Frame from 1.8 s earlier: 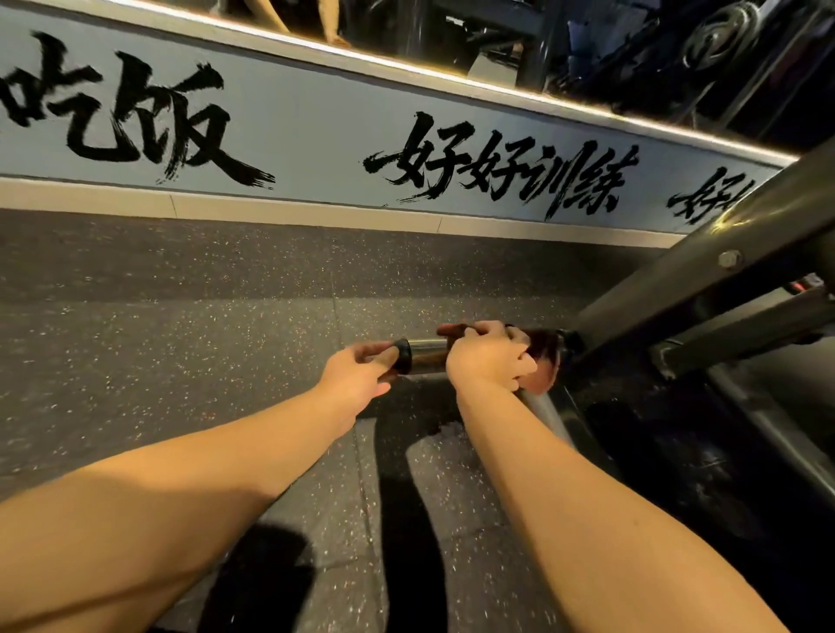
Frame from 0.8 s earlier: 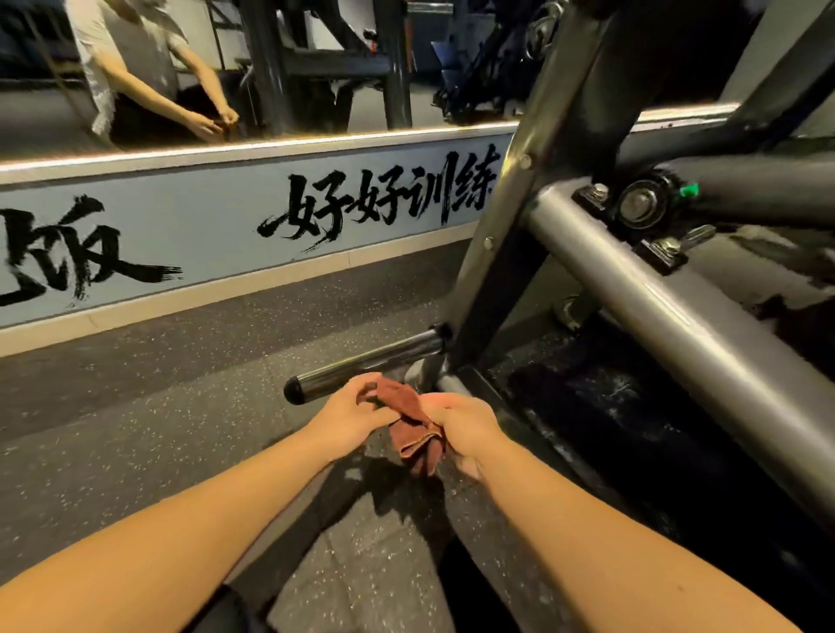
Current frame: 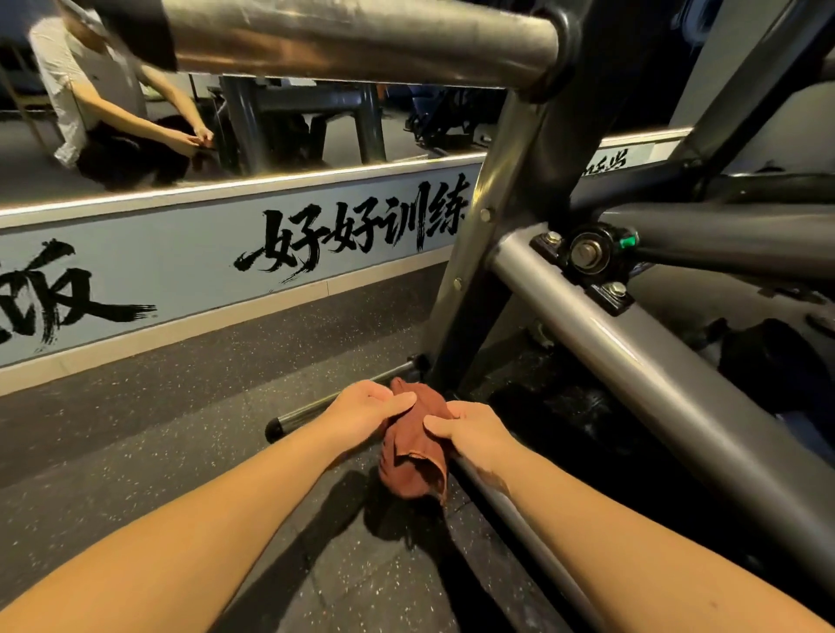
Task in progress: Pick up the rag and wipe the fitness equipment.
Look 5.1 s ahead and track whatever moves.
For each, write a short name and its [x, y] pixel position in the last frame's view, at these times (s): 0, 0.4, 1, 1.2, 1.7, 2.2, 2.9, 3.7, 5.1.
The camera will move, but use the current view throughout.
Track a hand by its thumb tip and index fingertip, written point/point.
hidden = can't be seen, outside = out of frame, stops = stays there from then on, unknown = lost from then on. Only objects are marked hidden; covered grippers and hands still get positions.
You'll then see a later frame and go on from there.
reddish-brown rag: [414, 444] [418, 461] [382, 488] [353, 477] [58, 186] outside outside outside [399, 40]
left hand: [416, 393]/[398, 421] [414, 448]/[413, 442] [384, 457]/[378, 481] [381, 406]/[347, 471] [18, 2]/[63, 98] outside outside outside outside
right hand: [423, 419]/[418, 415] [442, 441]/[437, 438] [390, 513]/[407, 474] [407, 492]/[401, 472] [380, 205]/[344, 240] outside outside outside [336, 41]/[411, 25]

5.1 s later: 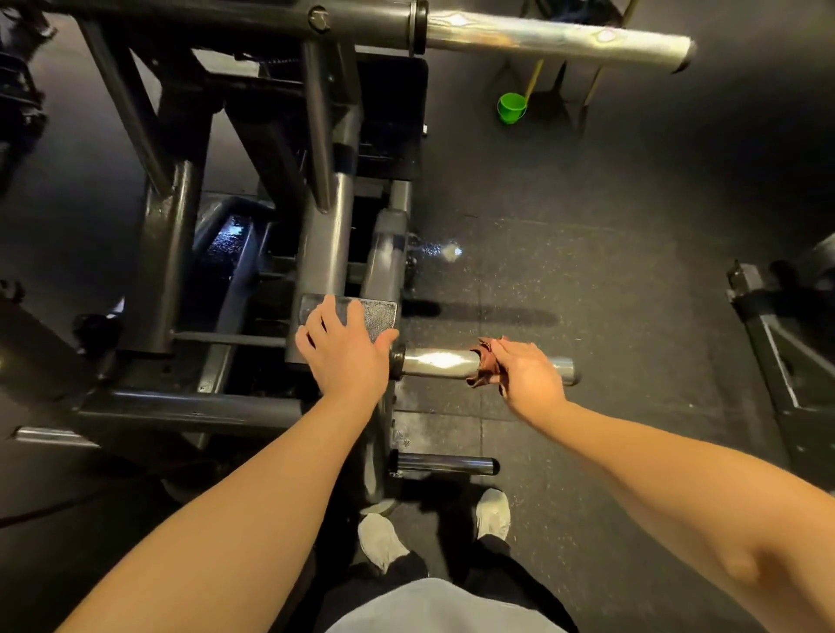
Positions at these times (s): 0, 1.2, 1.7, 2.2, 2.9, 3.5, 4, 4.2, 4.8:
reddish-brown rag: [488, 363] [481, 365] [481, 362] [480, 360] [416, 351] [439, 359] [444, 364] [475, 348] [349, 307]
left hand: [388, 326]/[353, 301] [390, 326]/[355, 307] [390, 325]/[354, 304] [389, 324]/[354, 306] [380, 326]/[350, 300] [382, 327]/[350, 298] [379, 332]/[346, 298] [361, 326]/[332, 291] [303, 300]/[309, 299]
right hand: [506, 384]/[491, 351] [457, 366]/[494, 377] unknown

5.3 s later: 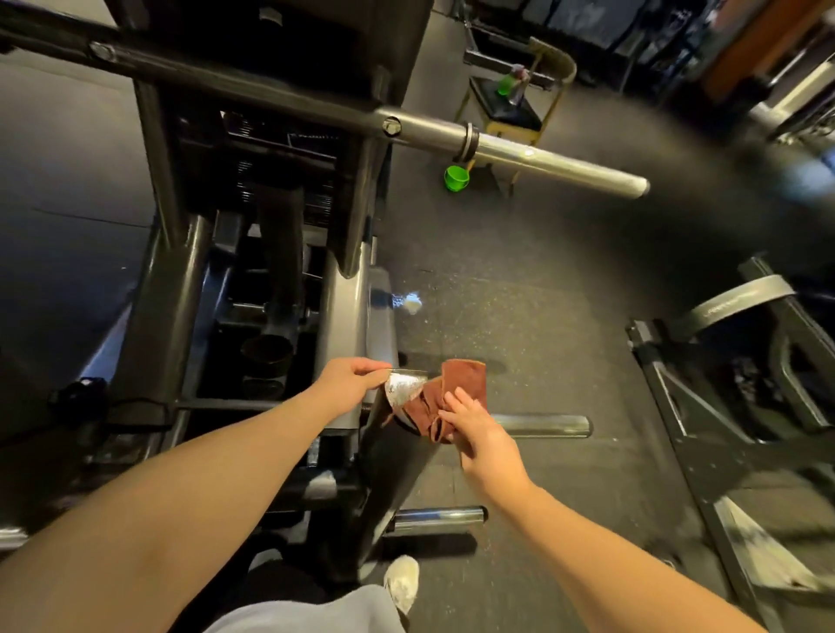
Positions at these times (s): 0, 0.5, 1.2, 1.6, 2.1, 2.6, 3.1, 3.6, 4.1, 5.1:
reddish-brown rag: [441, 399] [427, 393] [453, 378] [420, 405] [455, 381] [451, 374] [423, 467] [414, 466] [419, 494] [472, 537]
left hand: [386, 374]/[390, 367] [386, 374]/[389, 366] [387, 373]/[390, 365] [385, 372]/[387, 365] [387, 375]/[385, 368] [386, 373]/[386, 368] [388, 378]/[388, 365] [418, 476]/[418, 430] [430, 485]/[422, 478] [471, 541]/[484, 514]
right hand: [459, 448]/[438, 413] [440, 436]/[422, 393] [462, 402]/[453, 367] [422, 447]/[408, 416] [468, 396]/[456, 371] [460, 392]/[450, 378] [431, 470]/[419, 463] [433, 453]/[423, 441] [430, 494]/[432, 450] [475, 525]/[467, 529]

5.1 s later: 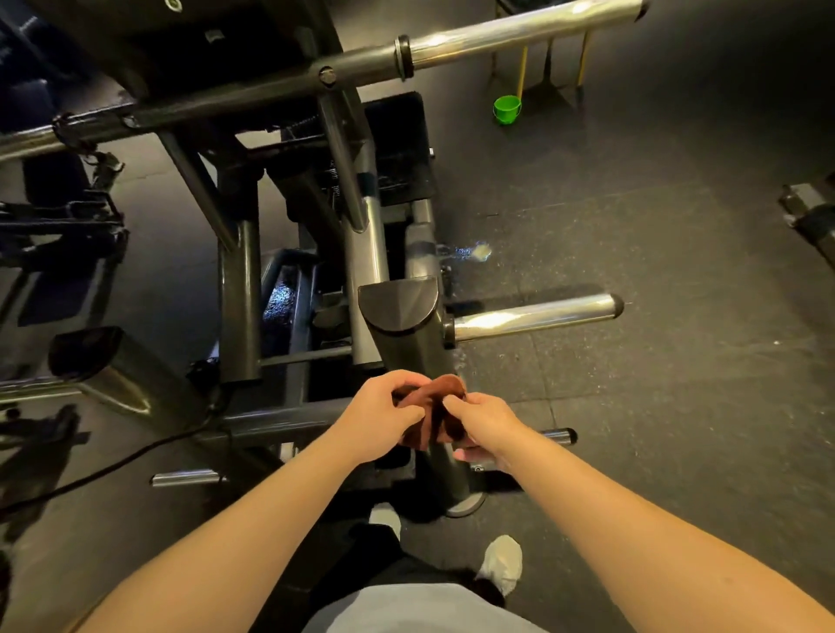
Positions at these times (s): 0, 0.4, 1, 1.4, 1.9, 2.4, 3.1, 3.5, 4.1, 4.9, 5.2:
reddish-brown rag: [434, 409] [441, 369] [429, 334] [422, 296] [436, 337] [435, 331] [417, 350] [423, 382] [428, 378] [425, 392] [432, 398]
left hand: [421, 407]/[433, 384] [430, 380]/[434, 362] [390, 350]/[382, 303] [391, 352]/[385, 302] [399, 351]/[383, 303] [408, 364]/[372, 329] [410, 394]/[385, 367] [410, 394]/[389, 367] [410, 394]/[390, 367] [409, 398]/[392, 377] [415, 412]/[399, 392]
right hand: [445, 401]/[443, 408] [452, 358]/[446, 350] [432, 346]/[446, 315] [427, 296]/[427, 276] [434, 351]/[445, 315] [436, 336]/[446, 307] [415, 360]/[425, 330] [423, 389]/[427, 370] [429, 388]/[438, 367] [429, 393]/[439, 383] [434, 401]/[447, 388]

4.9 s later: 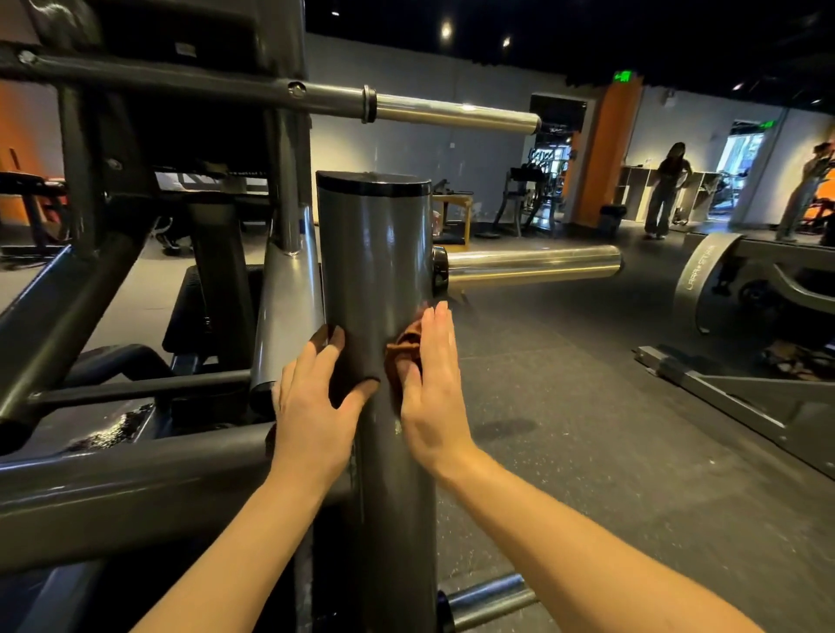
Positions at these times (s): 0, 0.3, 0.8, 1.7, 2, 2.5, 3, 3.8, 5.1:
reddish-brown rag: [406, 347] [411, 378] [410, 340] [434, 514] [417, 385] [413, 487] [415, 554] [419, 561] outside
left hand: [371, 379]/[345, 334] [370, 442]/[344, 394] [379, 467]/[345, 405] [385, 521]/[378, 472] [378, 540]/[367, 497] [379, 565]/[365, 505] [378, 589]/[368, 522] [377, 614]/[366, 538] outside/[344, 584]
right hand: [410, 360]/[438, 305] [413, 392]/[442, 343] [409, 351]/[436, 309] [445, 476]/[428, 466] [420, 391]/[443, 356] [408, 479]/[441, 434] [403, 576]/[437, 511] [404, 578]/[439, 519] outside

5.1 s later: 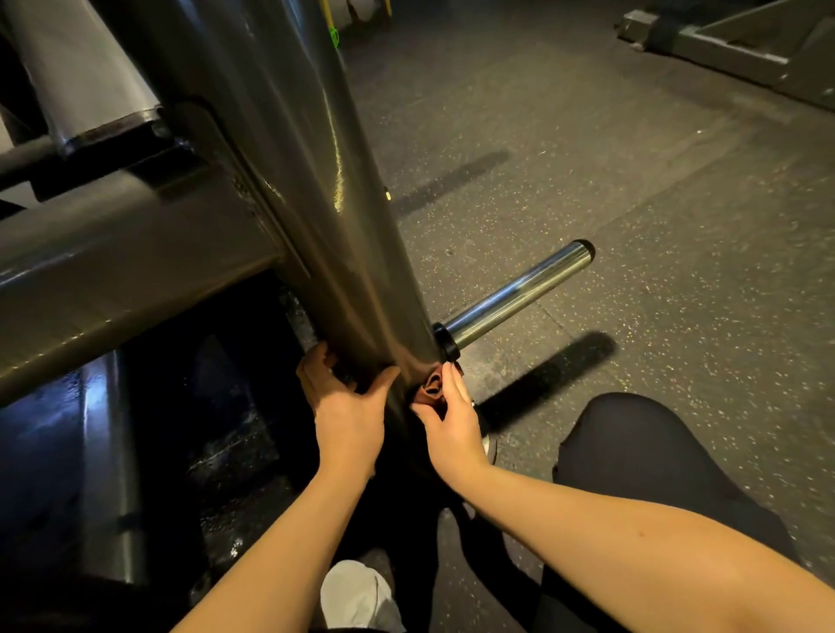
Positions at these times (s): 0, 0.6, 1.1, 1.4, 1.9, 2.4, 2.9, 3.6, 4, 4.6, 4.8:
reddish-brown rag: [432, 388] [463, 424] [442, 421] [433, 392] [400, 327] [351, 273] outside outside outside outside outside
left hand: [394, 374]/[332, 344] [396, 367]/[331, 340] [396, 376]/[335, 345] [397, 363]/[383, 392] [421, 344]/[389, 311] [350, 273]/[309, 289] outside outside outside outside outside
right hand: [417, 406]/[447, 365] [457, 447]/[461, 422] [424, 439]/[446, 421] [434, 369]/[435, 375] [400, 318]/[386, 326] [349, 241]/[391, 244] outside outside outside outside outside

